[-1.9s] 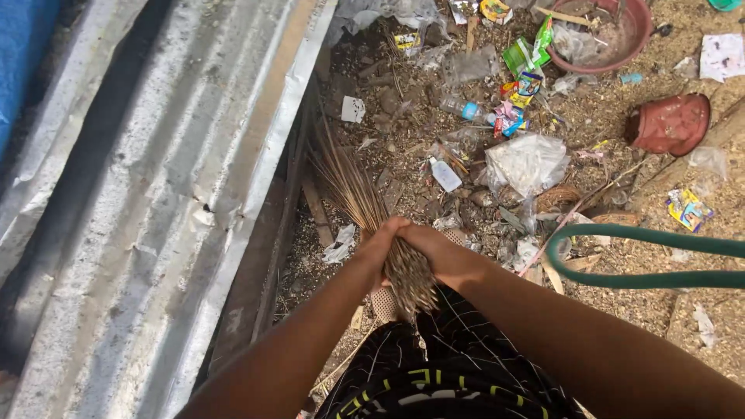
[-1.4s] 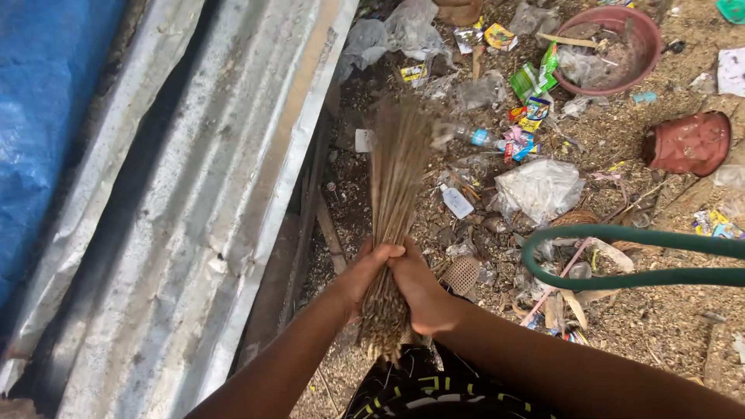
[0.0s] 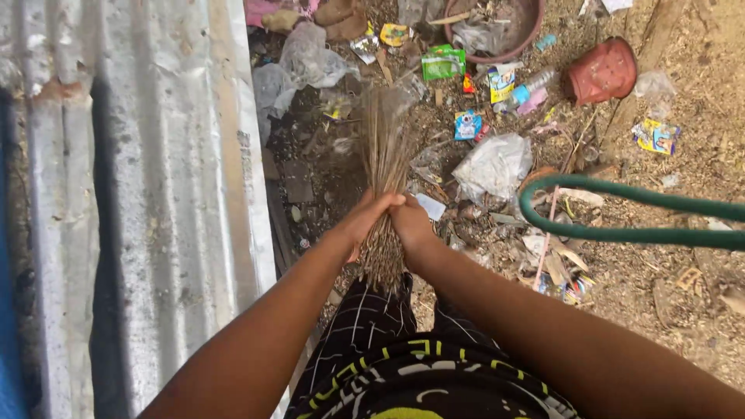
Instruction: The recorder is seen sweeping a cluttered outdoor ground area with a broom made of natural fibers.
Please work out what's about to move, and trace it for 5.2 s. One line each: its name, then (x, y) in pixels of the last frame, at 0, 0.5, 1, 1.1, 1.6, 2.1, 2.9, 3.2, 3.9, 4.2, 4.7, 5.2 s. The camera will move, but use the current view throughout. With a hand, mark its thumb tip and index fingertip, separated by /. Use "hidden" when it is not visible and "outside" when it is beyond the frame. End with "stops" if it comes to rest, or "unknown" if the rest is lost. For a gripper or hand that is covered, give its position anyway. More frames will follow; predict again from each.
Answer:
stick broom: (385, 186) (347, 166) (382, 94) (370, 82) (307, 79) outside outside outside outside outside outside outside
crumpled grey plastic bag: (300, 68) (300, 68) (300, 68) (300, 68) (300, 68) outside outside outside hidden hidden hidden hidden
left hand: (403, 204)/(381, 189) (373, 169)/(334, 174) (373, 131)/(362, 108) (364, 120)/(370, 110) (331, 76)/(331, 104) outside/(336, 6) outside outside outside outside/(403, 24) (470, 1)/(476, 2) outside/(465, 3)
right hand: (388, 203)/(380, 194) (363, 171)/(369, 163) (369, 139)/(398, 120) (365, 135)/(393, 107) (324, 95)/(323, 111) outside outside outside outside (426, 18)/(408, 35) (457, 22)/(494, 11) (454, 7)/(466, 15)

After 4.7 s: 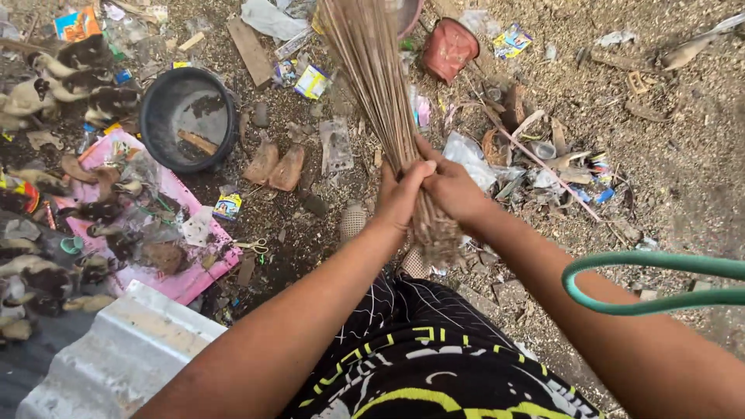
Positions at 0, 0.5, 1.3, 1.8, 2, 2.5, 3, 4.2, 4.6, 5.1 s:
stick broom: (396, 134) (369, 129) (463, 198) (431, 227) (418, 184) (385, 70) (437, 237) (430, 244) (394, 144) (464, 240)
white translucent plastic bag: (468, 159) (468, 159) (468, 159) (468, 159) (439, 133) outside outside stops
clear bottle with blue label: (410, 115) (410, 115) (410, 115) (410, 115) (410, 115) (308, 61) (281, 130) stops
left hand: (428, 167)/(411, 153) (384, 149)/(392, 156) (437, 205)/(437, 221) (424, 220)/(417, 230) (405, 175)/(401, 187) (404, 138)/(372, 125) (425, 222)/(417, 242) (418, 228)/(412, 248) (398, 167)/(375, 142) (463, 262)/(455, 238)
right hand: (417, 177)/(418, 139) (382, 162)/(385, 152) (424, 203)/(454, 209) (410, 216)/(398, 206) (390, 178)/(372, 172) (385, 134)/(393, 114) (412, 216)/(431, 222) (406, 229)/(421, 230) (399, 169)/(378, 165) (444, 248)/(459, 235)

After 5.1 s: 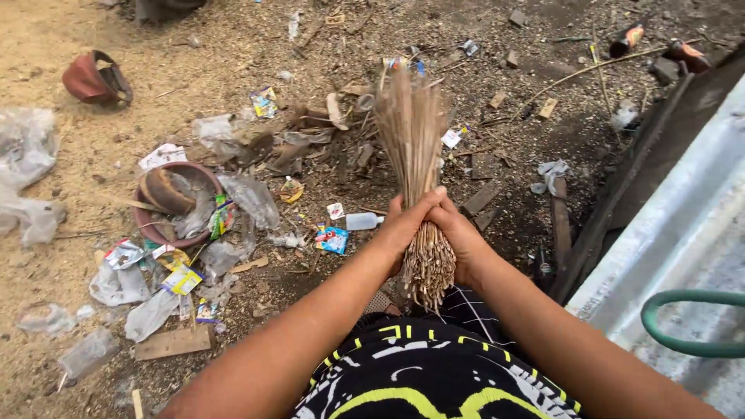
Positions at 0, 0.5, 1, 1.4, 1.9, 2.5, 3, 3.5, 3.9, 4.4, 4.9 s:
stick broom: (419, 186) (439, 160) (566, 114) (514, 105) (573, 28) outside outside outside outside outside outside
left hand: (438, 193)/(415, 195) (484, 147)/(426, 179) (621, 112)/(580, 141) (558, 94)/(497, 127) (618, 28)/(565, 59) outside/(471, 16) outside outside outside outside outside
right hand: (421, 206)/(413, 190) (470, 166)/(452, 185) (587, 134)/(560, 151) (543, 118)/(521, 139) (594, 45)/(572, 46) outside outside outside outside outside outside

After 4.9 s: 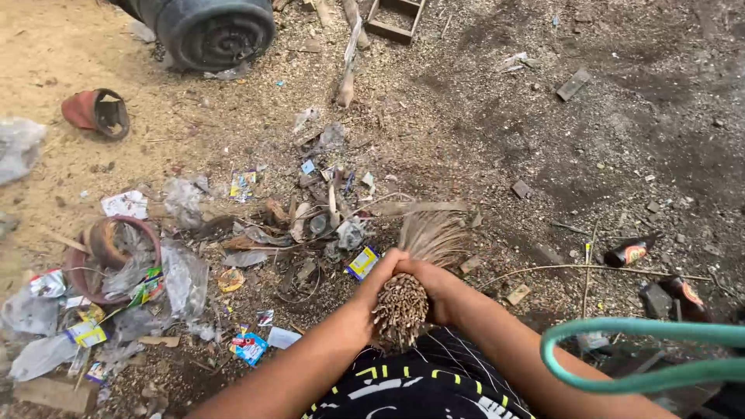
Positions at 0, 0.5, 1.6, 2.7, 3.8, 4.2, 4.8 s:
stick broom: (419, 256) (271, 254) (317, 247) (398, 82) (450, 39) (399, 64) (323, 86)
left hand: (406, 256)/(418, 276) (271, 257)/(262, 259) (334, 258)/(319, 242) (466, 59)/(394, 92) (507, 17)/(434, 64) (402, 51)/(410, 67) (349, 62)/(338, 78)
right hand: (397, 264)/(386, 271) (275, 260)/(272, 261) (335, 266)/(338, 241) (450, 90)/(426, 105) (491, 40)/(462, 47) (395, 72)/(390, 87) (343, 85)/(325, 92)

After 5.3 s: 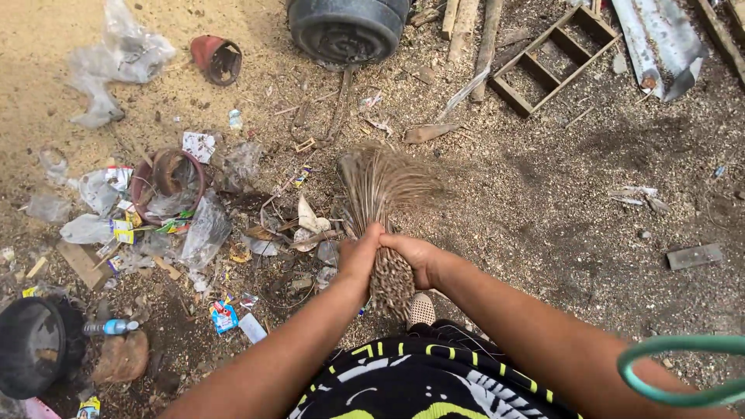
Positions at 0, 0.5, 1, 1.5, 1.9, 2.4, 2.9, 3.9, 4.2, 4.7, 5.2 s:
stick broom: (375, 221) (393, 179) (375, 200) (435, 125) (336, 91) (328, 58) (330, 74) (342, 79) (382, 71) (324, 73) (351, 156)
yellow and blue sachet: (363, 291) (363, 291) (363, 291) (363, 291) (363, 291) (363, 291) (363, 291) (363, 291) (363, 291) (363, 291) (298, 212)
left hand: (380, 230)/(358, 243) (409, 188)/(391, 187) (409, 200)/(363, 213) (435, 118)/(452, 135) (356, 74)/(345, 99) (326, 41)/(341, 58) (338, 16)/(346, 57) (352, 27)/(358, 41) (364, 21)/(380, 17) (351, 42)/(343, 59) (363, 134)/(376, 134)
right hand: (375, 234)/(363, 251) (397, 201)/(389, 192) (406, 210)/(394, 228) (429, 140)/(429, 141) (363, 93)/(356, 118) (333, 66)/(334, 97) (353, 63)/(351, 93) (364, 56)/(358, 83) (375, 40)/(384, 60) (365, 53)/(329, 71) (374, 157)/(356, 155)

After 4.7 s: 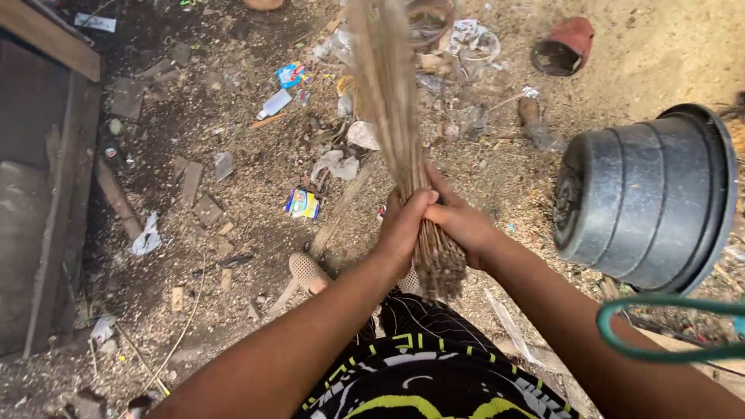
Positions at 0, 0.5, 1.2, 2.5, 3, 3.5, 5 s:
stick broom: (407, 163) (345, 191) (259, 204) (277, 103) (112, 208) (212, 54) outside
yellow and blue sachet: (304, 204) (303, 137) hidden hidden hidden (159, 59) hidden
left hand: (428, 194)/(426, 184) (353, 203)/(365, 218) (281, 180)/(305, 193) (263, 125)/(295, 138) (95, 191)/(151, 207) (76, 168)/(112, 190) outside
right hand: (421, 208)/(433, 169) (341, 214)/(362, 197) (287, 188)/(288, 194) (259, 138)/(265, 135) (128, 199)/(135, 215) (180, 96)/(187, 96) outside

